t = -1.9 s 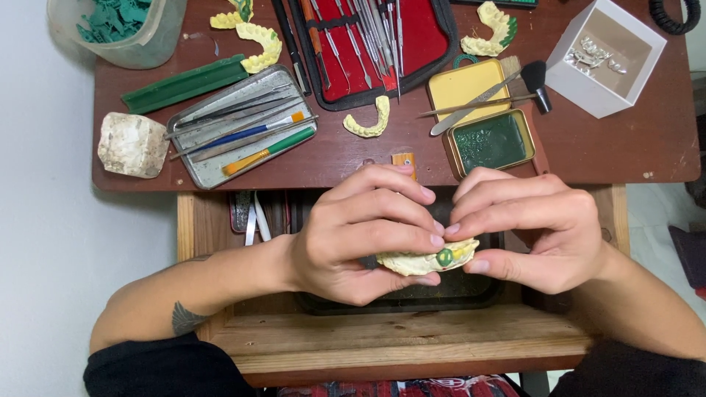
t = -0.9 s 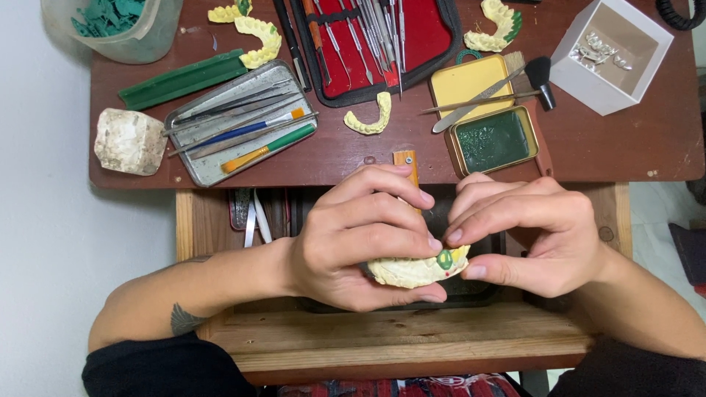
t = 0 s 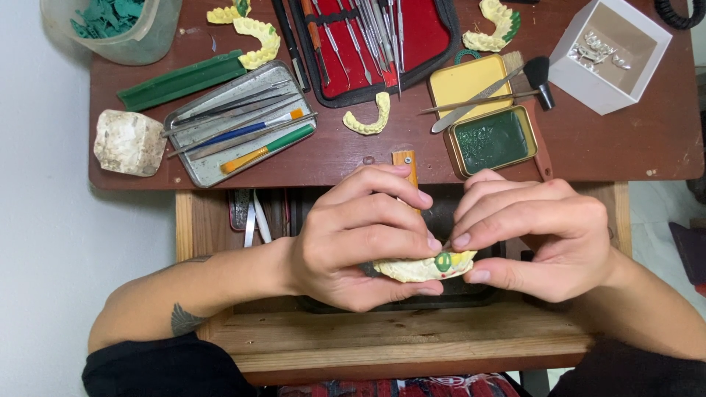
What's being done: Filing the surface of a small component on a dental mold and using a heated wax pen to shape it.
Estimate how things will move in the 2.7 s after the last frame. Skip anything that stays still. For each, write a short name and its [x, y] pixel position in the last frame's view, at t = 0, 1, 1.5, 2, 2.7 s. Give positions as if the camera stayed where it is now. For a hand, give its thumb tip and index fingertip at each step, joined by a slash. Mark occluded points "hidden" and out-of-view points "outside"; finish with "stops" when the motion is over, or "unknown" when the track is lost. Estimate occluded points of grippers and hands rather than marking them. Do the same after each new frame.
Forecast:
yellow dental mold with one green wax tooth: [425, 266] [433, 202] [439, 207] [437, 229] [436, 222]
left hand: [438, 291]/[434, 248] [425, 238]/[384, 166] [425, 256]/[419, 213] [438, 270]/[433, 227] [431, 245]/[422, 212]
right hand: [464, 279]/[458, 247] [439, 261]/[471, 232] [452, 242]/[502, 205] [455, 242]/[484, 210] [547, 213]/[567, 185]

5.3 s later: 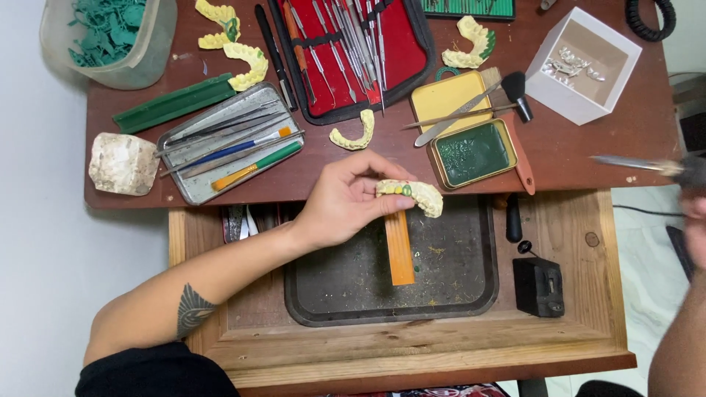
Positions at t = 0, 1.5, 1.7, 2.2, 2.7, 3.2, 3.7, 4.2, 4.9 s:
yellow dental mold with one green wax tooth: [413, 194] [412, 214] [411, 213] [413, 211] [412, 212] [411, 209] stops
green and blue heated wax pen: [682, 170] [569, 154] [568, 153] [569, 153] [578, 161] [529, 197] [525, 192] stops
left hand: [409, 208]/[406, 182] [409, 230]/[414, 203] [411, 229]/[413, 204] [408, 225]/[409, 200] [404, 226]/[404, 203] [403, 219]/[394, 199] [403, 212]/[392, 194] stops
right hand: [699, 201]/outside [557, 158]/[575, 142] [557, 156]/[574, 142] [559, 157]/[574, 142] [581, 172]/[598, 151] [528, 214]/[531, 186] [522, 210]/[528, 182] stops

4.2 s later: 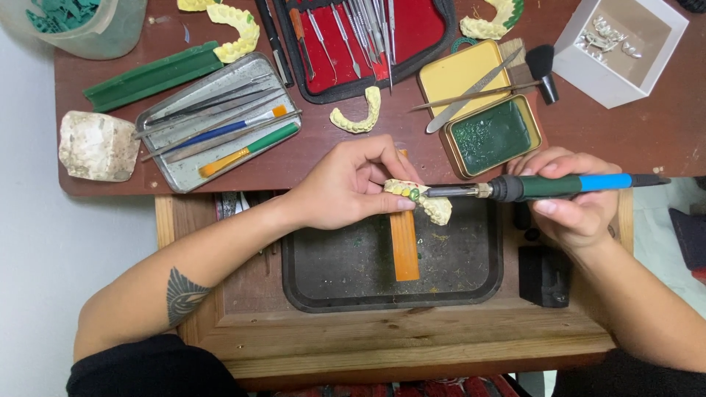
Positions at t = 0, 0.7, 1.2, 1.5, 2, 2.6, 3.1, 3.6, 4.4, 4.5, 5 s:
yellow dental mold with one green wax tooth: [420, 200] [420, 200] [420, 200] [420, 201] [420, 201] [420, 201] [421, 202] [420, 196] [421, 185] stops
green and blue heated wax pen: [542, 186] [542, 186] [542, 186] [542, 186] [542, 186] [543, 186] [546, 184] [594, 155] [588, 147] stops
right hand: [536, 205]/[545, 175] [536, 205]/[545, 175] [536, 204]/[545, 174] [536, 204]/[545, 174] [536, 204]/[547, 174] [539, 205]/[548, 173] [544, 201]/[552, 173] [593, 171]/[605, 141] [579, 159]/[594, 139] stops

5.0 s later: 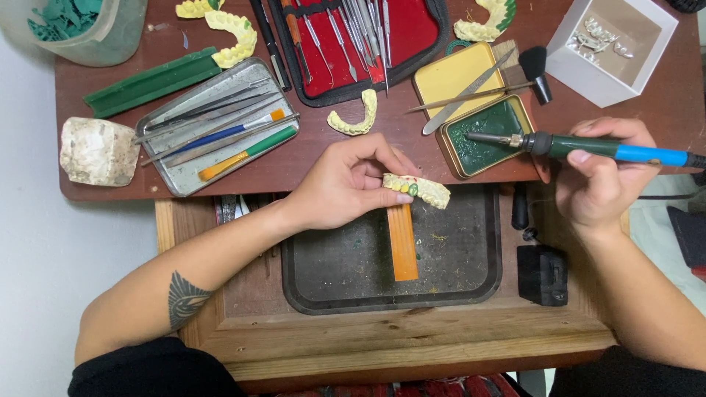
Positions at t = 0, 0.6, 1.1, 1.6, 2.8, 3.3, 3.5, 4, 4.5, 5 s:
yellow dental mold with one green wax tooth: [418, 189] [420, 186] [421, 186] [421, 187] [420, 187] [420, 187] [421, 187] [423, 205] [415, 190] [408, 160]
green and blue heated wax pen: [582, 147] [563, 174] [540, 180] [538, 180] [537, 180] [538, 179] [538, 179] [587, 155] [600, 136] [594, 143]
left hand: [407, 201]/[398, 179] [407, 195]/[402, 172] [407, 194]/[399, 172] [407, 194]/[399, 172] [407, 195]/[399, 173] [407, 196]/[399, 172] [406, 196]/[399, 172] [405, 214]/[398, 187] [395, 207]/[375, 189] [392, 179]/[371, 157]
right hand: [577, 157]/[591, 138] [563, 191]/[572, 164] [539, 196]/[548, 169] [535, 197]/[545, 168] [534, 197]/[545, 168] [537, 197]/[547, 168] [535, 197]/[546, 168] [597, 176]/[607, 143] [608, 153]/[619, 125] [598, 158]/[610, 133]

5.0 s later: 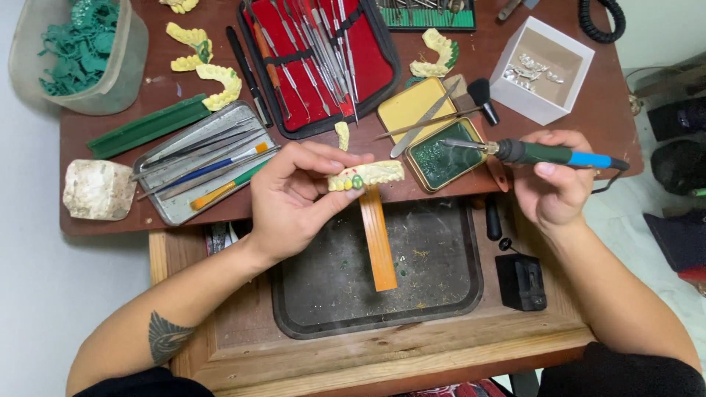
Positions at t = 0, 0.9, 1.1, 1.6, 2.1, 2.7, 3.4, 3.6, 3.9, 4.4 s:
yellow dental mold with one green wax tooth: [367, 175] [386, 199] stops
green and blue heated wax pen: [534, 153] [523, 161] [523, 160] [525, 160] [531, 160] [492, 190] stops
left hand: [356, 193]/[335, 175] [379, 212]/[368, 196] [378, 211]/[369, 193] stops
right hand: [539, 166]/[545, 145] [520, 168]/[529, 149] [522, 168]/[531, 150] [523, 165]/[531, 148] [530, 167]/[539, 151] [490, 206]/[494, 180] stops

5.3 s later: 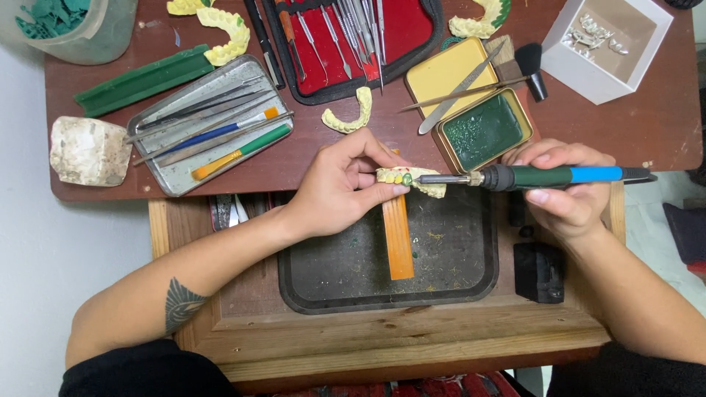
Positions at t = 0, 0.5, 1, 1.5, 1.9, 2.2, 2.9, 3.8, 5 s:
yellow dental mold with one green wax tooth: [413, 180] [412, 180] [413, 180] [412, 180] [412, 184] [412, 214] [407, 230] [411, 281] [388, 243]
green and blue heated wax pen: [533, 176] [533, 175] [533, 175] [533, 175] [555, 163] [584, 142] [589, 132] stops
left hand: [403, 192]/[390, 170] [402, 193]/[391, 171] [404, 193]/[391, 171] [403, 194]/[392, 170] [407, 197]/[394, 181] [385, 239]/[376, 231] [380, 251]/[363, 232] [378, 272]/[371, 231] [373, 234]/[374, 238]
right hand: [530, 195]/[539, 166] [532, 194]/[539, 165] [530, 193]/[539, 164] [530, 193]/[539, 164] [566, 182]/[570, 152] [593, 162]/[603, 129] [597, 153]/[606, 121] stops

